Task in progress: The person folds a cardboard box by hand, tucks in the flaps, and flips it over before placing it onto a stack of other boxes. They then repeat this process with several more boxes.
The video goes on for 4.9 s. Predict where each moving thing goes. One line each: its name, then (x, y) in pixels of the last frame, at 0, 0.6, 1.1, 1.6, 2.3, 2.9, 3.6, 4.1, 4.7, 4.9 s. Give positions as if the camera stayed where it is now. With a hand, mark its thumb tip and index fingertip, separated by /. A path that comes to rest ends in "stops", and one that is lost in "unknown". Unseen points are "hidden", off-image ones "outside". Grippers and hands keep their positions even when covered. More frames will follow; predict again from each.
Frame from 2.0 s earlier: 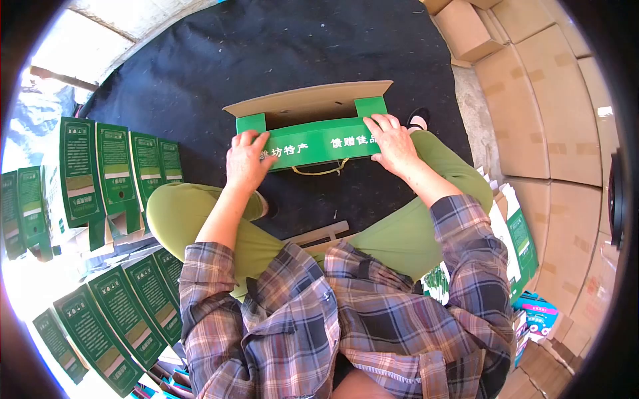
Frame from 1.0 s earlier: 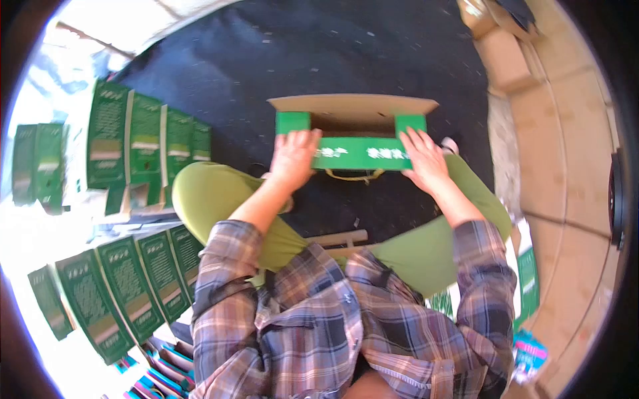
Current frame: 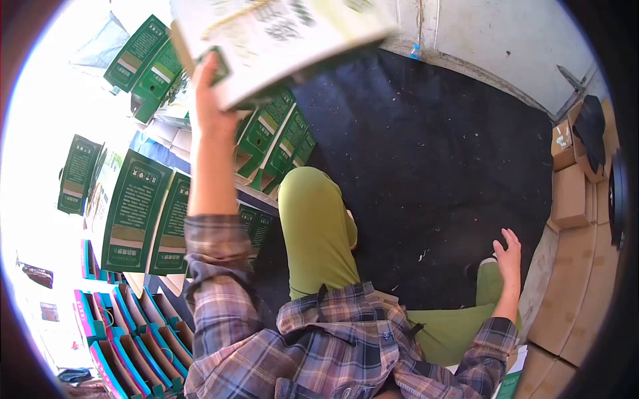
green and white radish gift box: (280, 40) (205, 65) (207, 60) (262, 67) stops
green and white radish gift box: (512, 377) (512, 377) (512, 377) (512, 377) (475, 397) outside (559, 347) (536, 229) (500, 228) (491, 228)
left hand: (214, 55)/(223, 49) (152, 86)/(167, 82) (155, 84)/(164, 84) (309, 114)/(310, 96) (385, 224)/(396, 210) (384, 224)/(396, 210) (395, 216)/(405, 202) (372, 127)/(373, 114) (398, 170)/(399, 158) (404, 178)/(401, 170)
right hand: (497, 242)/(505, 228) (490, 246)/(498, 232) (488, 245)/(496, 232) (534, 251)/(540, 241) (437, 380)/(460, 377) (440, 393)/(458, 380) unknown

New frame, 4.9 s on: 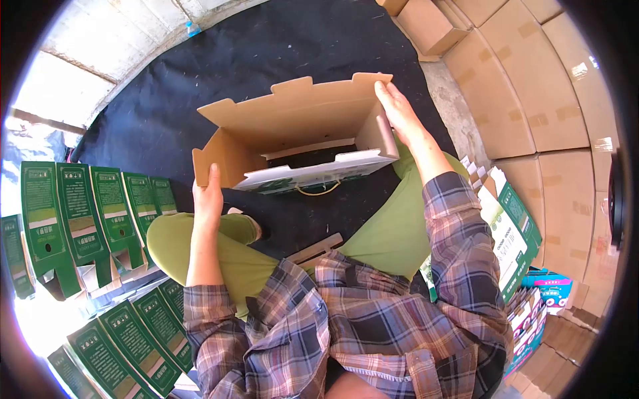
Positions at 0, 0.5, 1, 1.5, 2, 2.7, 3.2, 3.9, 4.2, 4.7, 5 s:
green and white radish gift box: (300, 140) (292, 146) (283, 138) (275, 138) (280, 145) (271, 146) (274, 143) (277, 147) (291, 172) (296, 151) (296, 144)
left hand: (213, 163)/(212, 155) (204, 155)/(209, 151) (190, 161)/(185, 152) (180, 162)/(173, 126) (242, 180)/(225, 154) (181, 169)/(163, 146) (245, 170)/(235, 147) (258, 186)/(248, 163) (189, 162)/(190, 163) (224, 177)/(213, 163) (207, 165)/(223, 170)
right hand: (376, 80)/(370, 76) (380, 139)/(398, 83) (386, 99)/(385, 89) (380, 114)/(376, 110) (377, 114)/(377, 107) (354, 127)/(350, 113) (343, 142)/(334, 115) (350, 152)/(342, 129) (371, 123)/(370, 132) (378, 111)/(370, 119) (371, 121)/(367, 128)

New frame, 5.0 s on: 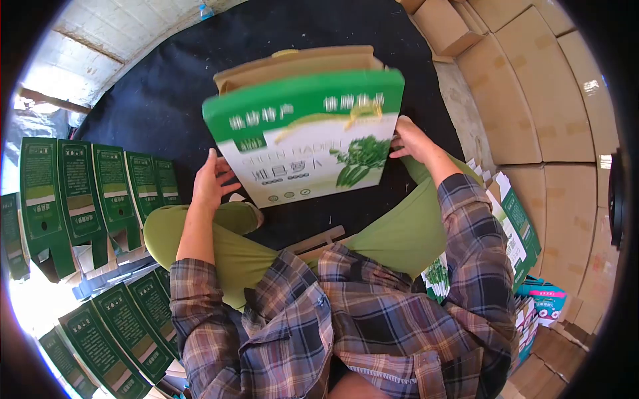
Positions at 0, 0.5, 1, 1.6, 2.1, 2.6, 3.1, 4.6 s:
green and white radish gift box: (310, 130) (308, 149) (311, 158) (315, 157) (299, 156) (265, 133) hidden hidden
left hand: (213, 146)/(229, 153) (235, 153)/(235, 147) (255, 174)/(248, 154) (273, 198)/(274, 159) (278, 193)/(271, 156) (258, 169)/(235, 146) unknown
right hand: (385, 113)/(380, 120) (379, 126)/(375, 122) (363, 136)/(361, 126) (366, 174)/(358, 145) (357, 169)/(344, 131) (381, 116)/(384, 89) (388, 109)/(388, 92) (443, 224)/(445, 221)

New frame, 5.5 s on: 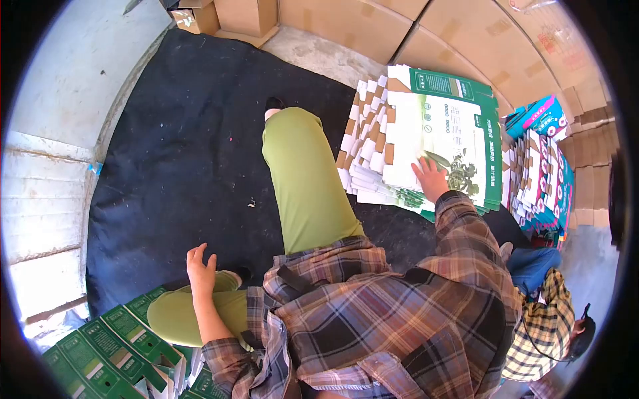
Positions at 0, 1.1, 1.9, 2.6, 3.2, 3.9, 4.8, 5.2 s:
green and white radish gift box: (444, 140) (444, 120) (161, 147) (166, 209) (166, 205) (163, 209) (166, 221) (165, 221)
left hand: (213, 255)/(205, 242) (216, 259)/(209, 245) (121, 277)/(118, 265) (135, 287)/(133, 277) (148, 261)/(148, 256) (137, 276)/(137, 270) (146, 262)/(130, 255) (169, 271)/(154, 257)
right hand: (426, 180)/(414, 160) (424, 121)/(416, 113) (246, 36)/(232, 18) (208, 89)/(200, 89) (189, 141)/(199, 88) (211, 130)/(210, 120) (224, 135)/(224, 135) (211, 146)/(210, 131)

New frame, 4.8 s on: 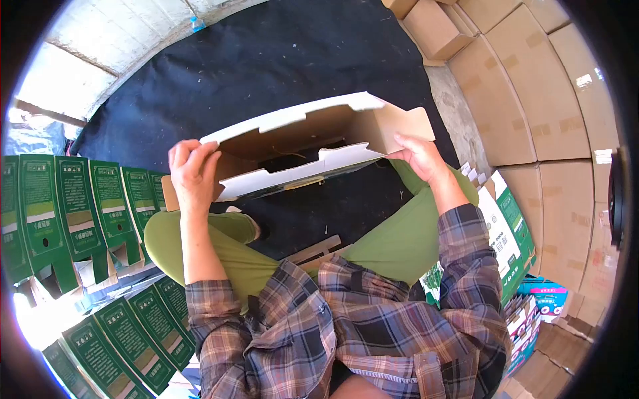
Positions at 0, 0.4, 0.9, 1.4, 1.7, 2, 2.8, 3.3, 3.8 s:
green and white radish gift box: (300, 148) (302, 148) (282, 143) (280, 140) (278, 143) (281, 138) (281, 140) (308, 187) (303, 138)
left hand: (217, 158)/(211, 138) (233, 186)/(231, 161) (162, 174)/(152, 160) (218, 162)/(204, 143) (219, 171)/(221, 155) (228, 169)/(215, 147) (255, 183)/(250, 159) (215, 160)/(228, 161) (211, 161)/(222, 157)
right hand: (396, 131)/(387, 127) (392, 132)/(388, 117) (368, 130)/(361, 119) (361, 123)/(356, 118) (361, 132)/(354, 122) (359, 125)/(354, 112) (348, 150)/(347, 123) (374, 125)/(369, 143) (385, 121)/(379, 124)

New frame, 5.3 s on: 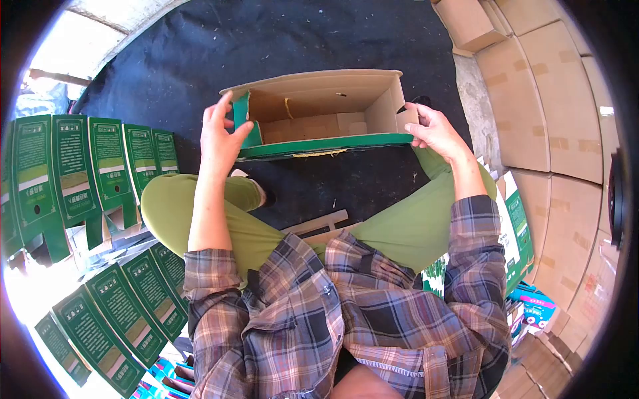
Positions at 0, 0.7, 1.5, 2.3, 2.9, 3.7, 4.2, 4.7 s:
green and white radish gift box: (321, 118) (318, 115) (314, 116) (313, 125) (163, 77) (63, 335) stops
left hand: (249, 124)/(233, 91) (265, 137)/(251, 116) (272, 157)/(275, 119) (295, 160)/(278, 126) (61, 254)/(60, 211) unknown
right hand: (406, 124)/(404, 106) (387, 105)/(386, 100) (381, 137)/(371, 104) (390, 112)/(392, 81) (426, 64)/(424, 53) (398, 65)/(395, 56) (393, 73)/(391, 65) (391, 77)/(388, 67)

